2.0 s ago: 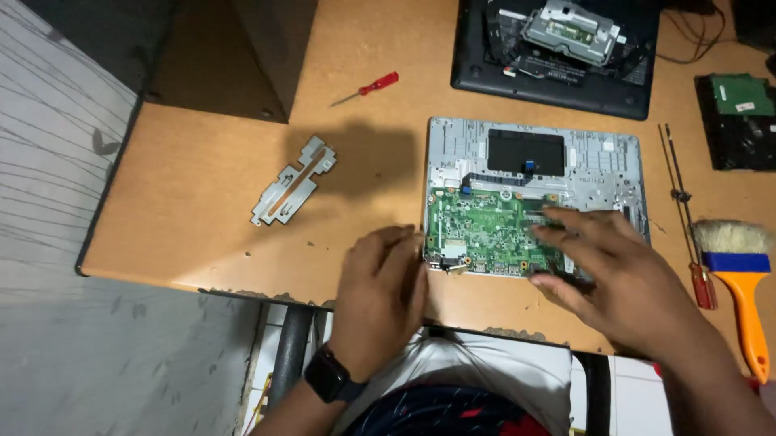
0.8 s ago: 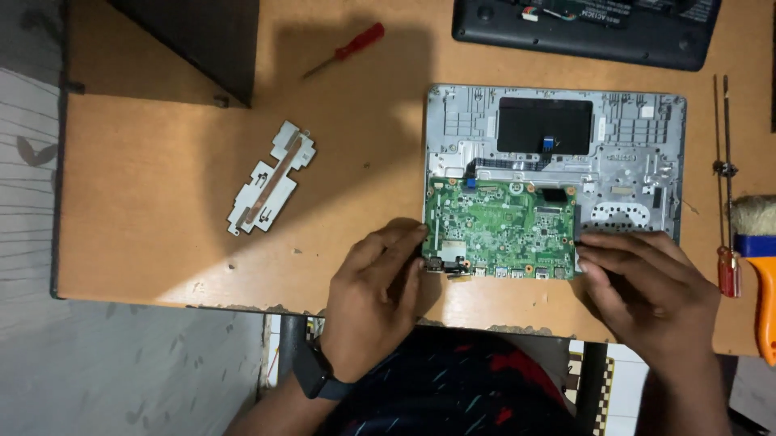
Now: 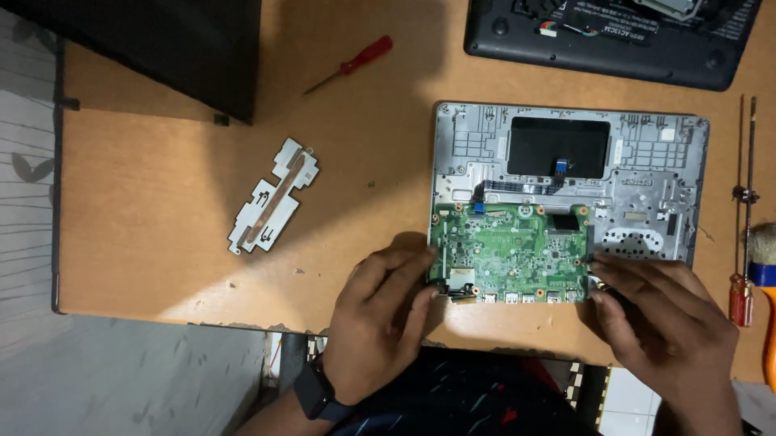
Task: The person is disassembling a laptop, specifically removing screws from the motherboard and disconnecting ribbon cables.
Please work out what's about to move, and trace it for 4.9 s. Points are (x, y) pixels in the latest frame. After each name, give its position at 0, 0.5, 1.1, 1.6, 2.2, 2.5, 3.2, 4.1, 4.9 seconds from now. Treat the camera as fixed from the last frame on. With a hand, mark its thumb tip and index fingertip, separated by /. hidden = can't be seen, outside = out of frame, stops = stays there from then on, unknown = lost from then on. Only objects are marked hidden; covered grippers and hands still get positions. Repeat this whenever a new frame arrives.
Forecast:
left hand: (430, 291)/(430, 253) (439, 283)/(443, 244) (469, 287)/(473, 260) (509, 281)/(513, 256) (447, 264)/(448, 232) (448, 261)/(448, 227) (449, 260)/(451, 224) (450, 262)/(454, 228) (463, 266)/(463, 239)
right hand: (597, 293)/(598, 274) (605, 290)/(607, 274) (585, 283)/(582, 255) (588, 284)/(583, 257) (570, 316)/(594, 220) (571, 307)/(591, 219) (577, 230)/(576, 204) (560, 227)/(564, 208) (584, 233)/(583, 219)

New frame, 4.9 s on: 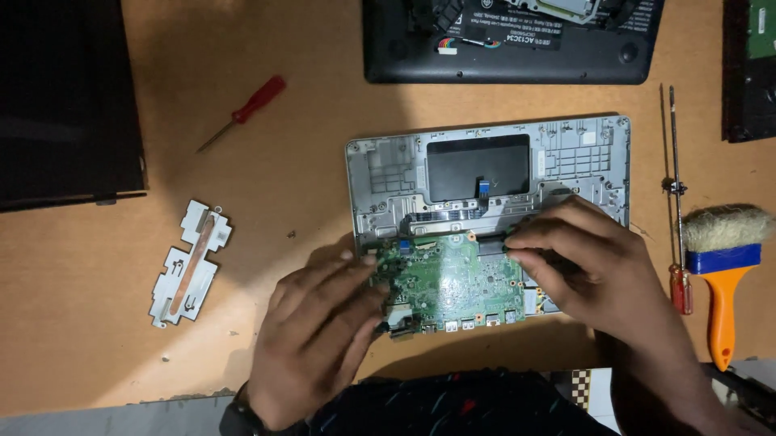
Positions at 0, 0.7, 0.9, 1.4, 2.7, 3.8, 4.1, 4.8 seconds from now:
left hand: (389, 317)/(385, 289) (480, 255)/(473, 249) (476, 253)/(472, 243) (475, 252)/(477, 239) (454, 239)/(487, 233) (473, 240)/(490, 236) (477, 241)/(489, 237) (489, 243)/(486, 236)

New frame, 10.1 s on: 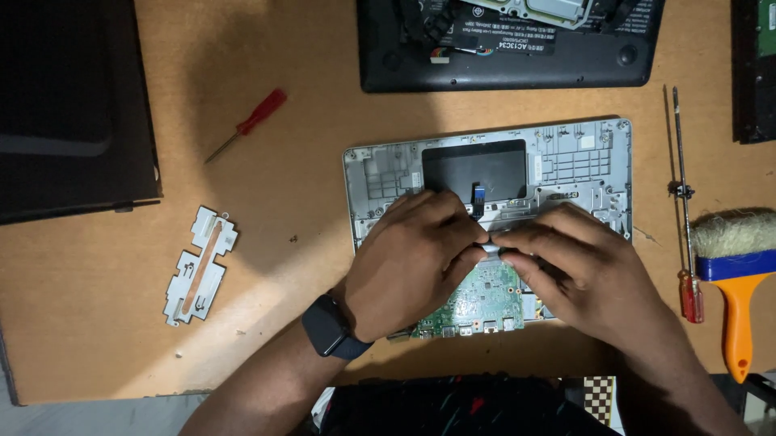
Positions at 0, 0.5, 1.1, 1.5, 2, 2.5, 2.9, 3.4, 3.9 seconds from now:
right hand: (504, 263)/(494, 231) (503, 262)/(495, 232) (512, 256)/(498, 232) (512, 256)/(497, 235) (511, 259)/(501, 240) (507, 269)/(507, 251) (525, 262)/(510, 248) (521, 259)/(500, 242) (503, 274)/(514, 264)

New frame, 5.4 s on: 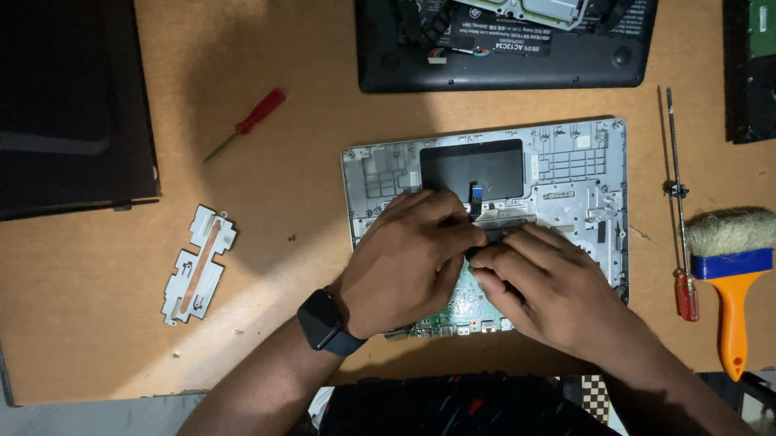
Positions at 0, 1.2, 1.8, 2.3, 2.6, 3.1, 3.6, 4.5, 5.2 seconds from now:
left hand: (460, 243)/(482, 245) (461, 246)/(472, 247) (463, 247)/(472, 245) (465, 245)/(469, 243) (465, 246)/(467, 245) (461, 245)/(466, 248) (464, 244)/(472, 243) stops
right hand: (477, 277)/(482, 269) (487, 269)/(485, 256) (486, 268)/(484, 255) (487, 273)/(482, 254) (487, 272)/(481, 254) (487, 272)/(480, 254) (506, 260)/(497, 254) (490, 277)/(506, 256) (497, 267)/(510, 261)

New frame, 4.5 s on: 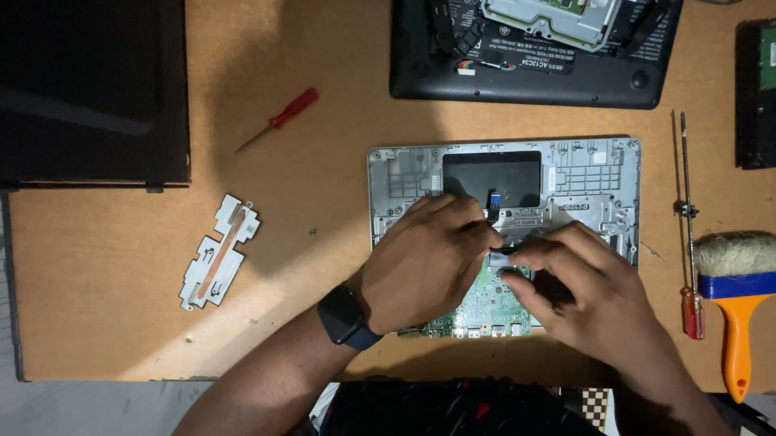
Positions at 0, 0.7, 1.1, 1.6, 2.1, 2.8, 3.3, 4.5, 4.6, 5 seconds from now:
left hand: (483, 247)/(495, 244) (481, 249)/(492, 246) (481, 249)/(492, 246) (482, 248)/(493, 246) (481, 249)/(492, 247) (479, 250)/(490, 249) (393, 173)/(410, 166) (438, 229)/(469, 220) (443, 236)/(456, 229) (463, 264)/(476, 264)
right hand: (505, 282)/(521, 262) (512, 272)/(525, 267) (513, 276)/(526, 267) (515, 279)/(515, 257) (504, 274)/(498, 265) (525, 264)/(516, 257) (545, 281)/(539, 275) outside outside/(768, 347) (670, 342)/(664, 326)

